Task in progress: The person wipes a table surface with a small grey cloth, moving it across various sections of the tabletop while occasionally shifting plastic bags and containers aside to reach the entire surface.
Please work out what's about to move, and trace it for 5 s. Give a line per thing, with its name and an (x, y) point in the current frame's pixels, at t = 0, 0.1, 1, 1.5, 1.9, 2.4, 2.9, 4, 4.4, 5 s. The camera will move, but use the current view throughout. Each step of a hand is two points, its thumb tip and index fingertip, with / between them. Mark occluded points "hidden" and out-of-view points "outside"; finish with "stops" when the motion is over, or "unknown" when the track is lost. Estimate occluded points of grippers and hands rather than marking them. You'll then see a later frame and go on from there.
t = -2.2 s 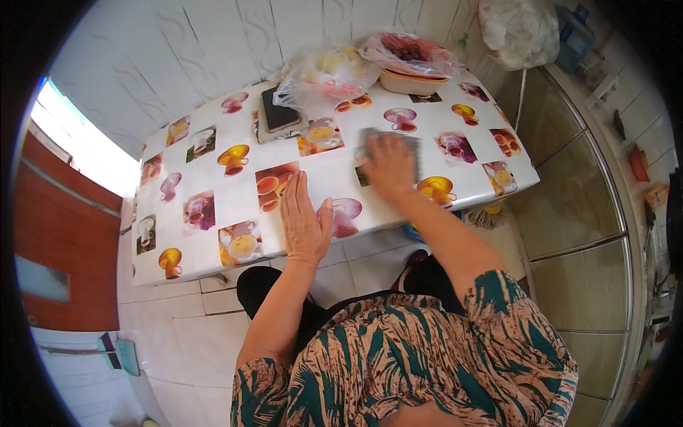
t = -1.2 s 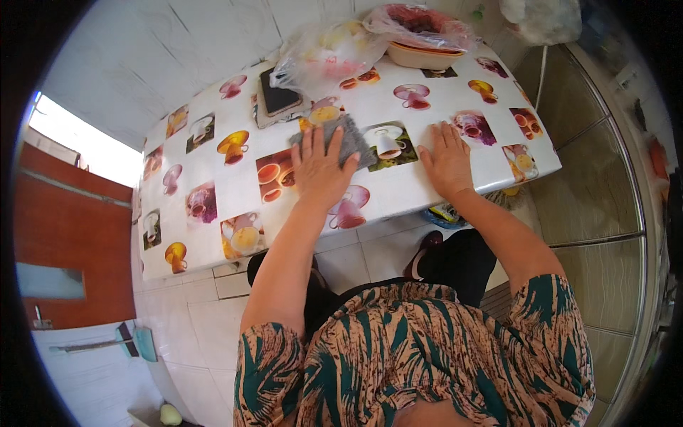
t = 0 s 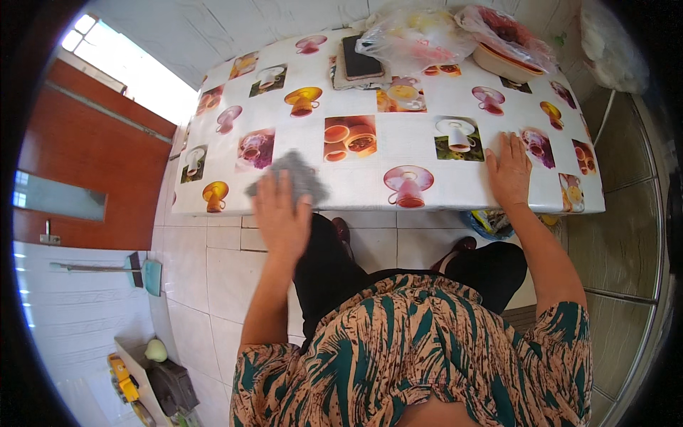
small grey cloth: (287, 184) (327, 186) (232, 155) (210, 190) (358, 173) (418, 104) (449, 86) (308, 125) (304, 79) (224, 78)
left hand: (305, 199)/(285, 172) (348, 206)/(331, 171) (249, 156)/(229, 143) (225, 193)/(204, 181) (382, 192)/(371, 152) (442, 118)/(423, 89) (462, 97)/(441, 73) (327, 140)/(311, 111) (317, 86)/(303, 69) (238, 74)/(222, 73)
right hand: (490, 153)/(506, 135) (488, 152)/(504, 134) (497, 154)/(509, 134) (492, 153)/(505, 134) (491, 153)/(503, 133) (486, 157)/(503, 137) (482, 160)/(500, 139) (492, 159)/(505, 137) (498, 165)/(507, 140) (506, 169)/(515, 145)

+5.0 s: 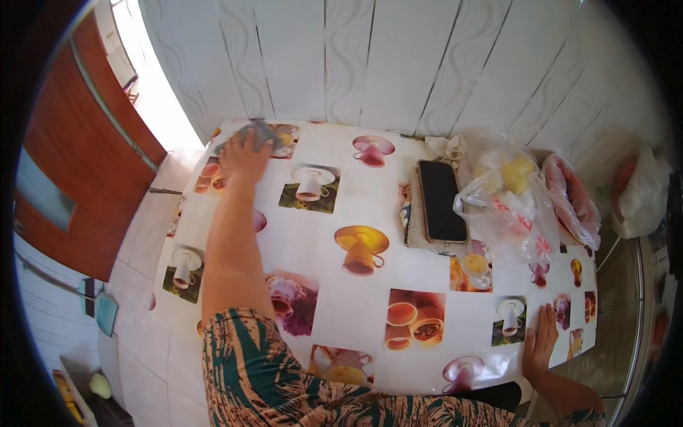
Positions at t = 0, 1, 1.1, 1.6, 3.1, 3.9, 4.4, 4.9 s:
small grey cloth: (250, 140) (258, 262) (284, 284) (450, 336) (382, 337) (185, 249) (214, 167) (381, 143)
left hand: (269, 143)/(248, 130) (283, 277)/(258, 243) (310, 301)/(285, 265) (465, 355)/(463, 317) (407, 352)/(398, 316) (202, 241)/(176, 230) (231, 159)/(206, 153) (405, 155)/(385, 131)
right hand: (532, 332)/(544, 308) (523, 318)/(538, 299) (524, 316)/(540, 298) (528, 314)/(531, 307) (500, 332)/(515, 310) (500, 340)/(516, 315) (500, 352)/(517, 323) (499, 352)/(516, 322)

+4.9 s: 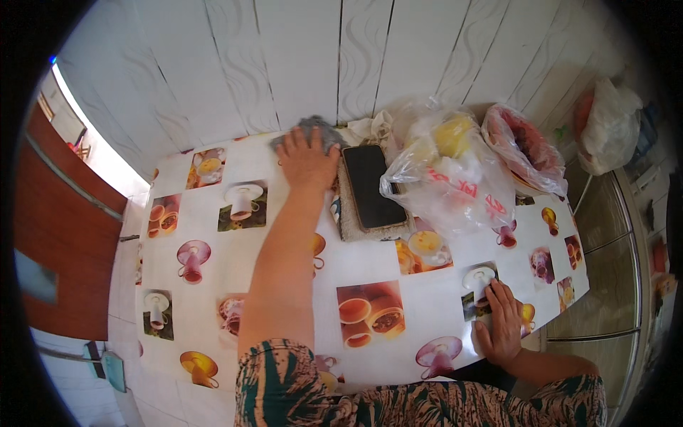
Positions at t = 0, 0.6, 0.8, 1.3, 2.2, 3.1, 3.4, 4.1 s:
small grey cloth: (308, 141) (174, 248) (195, 240) (395, 301) (219, 354) (409, 343) (485, 318) (446, 340)
left hand: (334, 146)/(311, 128) (189, 239)/(164, 230) (222, 236)/(194, 222) (422, 312)/(405, 275) (246, 356)/(214, 340) (283, 333)/(278, 319) (276, 328)/(274, 316) (278, 339)/(279, 327)
right hand: (480, 325)/(491, 290) (475, 320)/(489, 289) (472, 317)/(487, 287) (479, 306)/(492, 281) (478, 296)/(487, 275) (371, 371)/(373, 340) (455, 335)/(464, 301) (408, 367)/(418, 334)

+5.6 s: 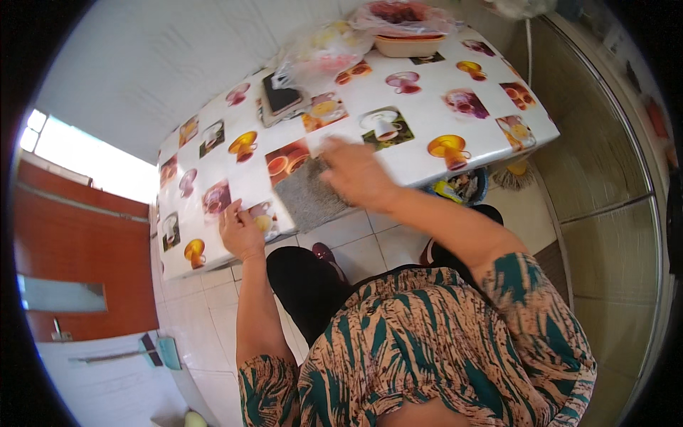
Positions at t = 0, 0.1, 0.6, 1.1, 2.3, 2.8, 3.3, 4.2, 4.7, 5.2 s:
small grey cloth: (314, 193) (314, 193) (314, 192) (203, 235) (299, 198) (239, 180) (180, 256) (327, 160) (462, 115) (359, 122)
left hand: (239, 213)/(239, 205) (239, 213)/(239, 206) (317, 194)/(308, 171) (216, 223)/(197, 217) (330, 202)/(310, 172) (259, 172)/(239, 160) (187, 234)/(172, 237) (277, 171)/(258, 161) (284, 185)/(270, 170) (282, 187)/(270, 169)
right hand: (328, 181)/(325, 155) (377, 152)/(381, 131) (416, 139)/(427, 121) (428, 139)/(434, 118) (422, 144)/(431, 123) (427, 144)/(434, 121) (427, 145)/(433, 123) (338, 175)/(334, 148) (448, 123)/(459, 102) (341, 142)/(348, 113)

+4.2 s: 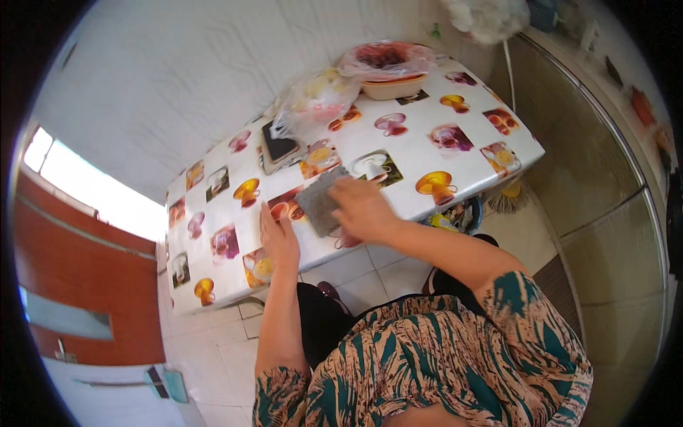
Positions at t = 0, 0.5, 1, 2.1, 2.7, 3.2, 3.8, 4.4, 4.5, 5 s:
small grey cloth: (329, 201) (449, 148) (356, 163) (352, 155) (443, 93) (485, 100) (504, 159) (384, 209) (425, 191) (410, 203)
left hand: (284, 211)/(266, 202) (290, 224)/(277, 211) (288, 226)/(277, 210) (284, 225)/(272, 215) (286, 224)/(270, 218) (281, 227)/(267, 220) (285, 216)/(270, 209) (285, 220)/(273, 210) (274, 228)/(267, 219) (248, 253)/(246, 250)
right hand: (339, 214)/(335, 189) (436, 157)/(445, 136) (341, 183)/(345, 156) (342, 176)/(337, 149) (428, 98)/(432, 82) (476, 101)/(484, 90) (491, 167)/(502, 148) (392, 233)/(375, 206) (428, 218)/(414, 189) (411, 230)/(388, 203)

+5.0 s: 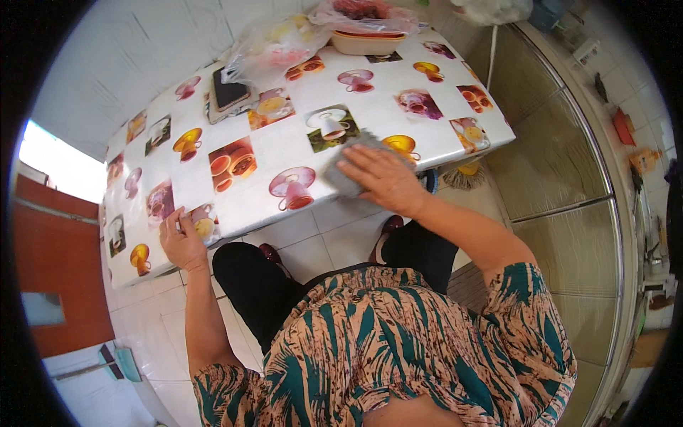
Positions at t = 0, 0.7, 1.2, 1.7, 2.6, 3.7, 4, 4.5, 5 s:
small grey cloth: (366, 165) (373, 158) (296, 183) (358, 123) (231, 178) (358, 108) (256, 171) (259, 174) (193, 156)
left hand: (183, 214)/(181, 210) (179, 219)/(181, 214) (180, 218)/(183, 213) (179, 221)/(183, 217) (176, 225)/(181, 221) (174, 222)/(177, 221) (178, 220)/(182, 218) (223, 201)/(218, 183) (214, 156)/(203, 139)
right hand: (364, 196)/(341, 163) (379, 190)/(356, 155) (296, 224)/(267, 185) (353, 142)/(356, 111) (221, 205)/(212, 178) (332, 119)/(350, 96) (243, 185)/(240, 152) (352, 136)/(362, 111) (358, 140)/(365, 114)

